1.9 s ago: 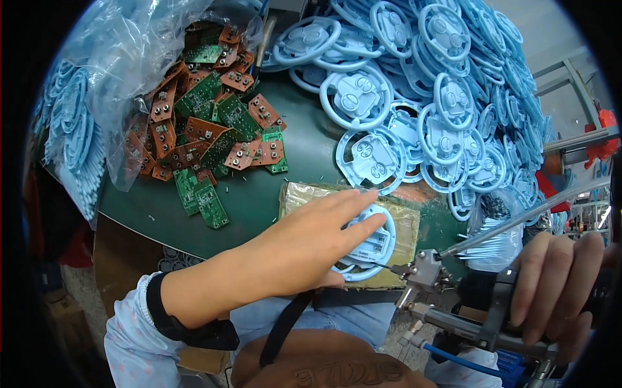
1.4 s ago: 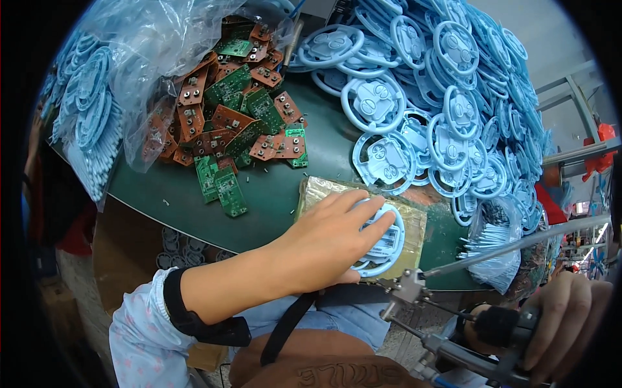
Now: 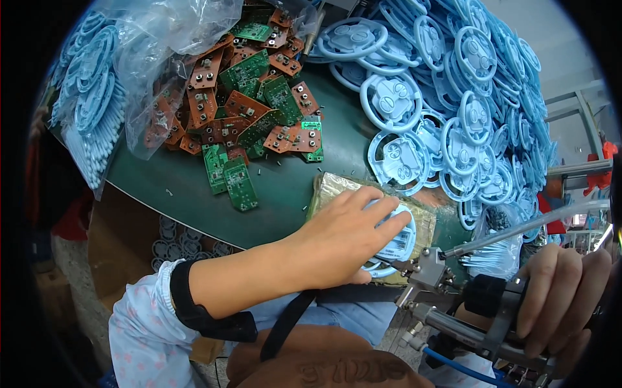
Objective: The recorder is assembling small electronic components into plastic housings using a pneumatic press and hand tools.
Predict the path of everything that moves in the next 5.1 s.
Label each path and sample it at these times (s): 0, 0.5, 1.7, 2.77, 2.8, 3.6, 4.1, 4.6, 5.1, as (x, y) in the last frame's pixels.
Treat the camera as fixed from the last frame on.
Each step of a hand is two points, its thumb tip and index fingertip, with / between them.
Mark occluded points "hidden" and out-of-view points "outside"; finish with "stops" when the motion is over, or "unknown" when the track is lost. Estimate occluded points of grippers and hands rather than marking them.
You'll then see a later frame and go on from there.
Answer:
black pneumatic screwdriver with blue hose: (491, 299) hidden (522, 275) (506, 270) (499, 266) (519, 250) (525, 245) (525, 232) (565, 156)
blue toy steering wheel with antenna: (385, 240) (356, 237) (366, 251) (371, 245) (370, 244) (369, 237) (272, 324) hidden hidden
green and brown circuit board: (240, 185) (240, 185) (240, 185) (240, 185) (240, 185) (240, 185) (240, 185) (239, 187) (349, 255)
left hand: (362, 273)/(407, 217) (342, 279)/(399, 251) (349, 293)/(394, 247) (352, 270)/(372, 182) (352, 270)/(372, 182) (341, 298)/(308, 276) (208, 312)/(210, 302) (228, 205)/(250, 189) (345, 263)/(351, 246)

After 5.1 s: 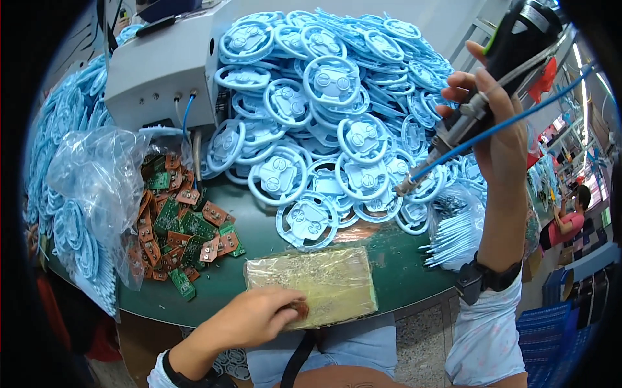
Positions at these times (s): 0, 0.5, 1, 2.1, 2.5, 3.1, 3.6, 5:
black pneumatic screwdriver with blue hose: (481, 102) (458, 85) (468, 93) (461, 80) (424, 94) stops
green and brown circuit board: (298, 309) (288, 304) (279, 300) (282, 297) (264, 293) (283, 298) (316, 323) (327, 300)
blue steering wheel housing half: (326, 186) (326, 186) (325, 184) (330, 296) stops
thin blue plastic antenna rod: hidden hidden hidden hidden hidden (443, 217) (375, 299) (376, 295)
left hand: (295, 317)/(297, 302) (303, 285)/(311, 276) (329, 209)/(337, 193) (278, 305)/(282, 293) (257, 300)/(261, 291) (280, 305)/(283, 294) (311, 329)/(315, 321) (321, 310)/(329, 299)
right hand: (487, 74)/(465, 51) (482, 69)/(459, 55) (493, 83)/(474, 71) (486, 67)/(460, 50) (458, 206)/(457, 201) (453, 223)/(453, 218) (379, 301)/(374, 296) (373, 300)/(371, 295)

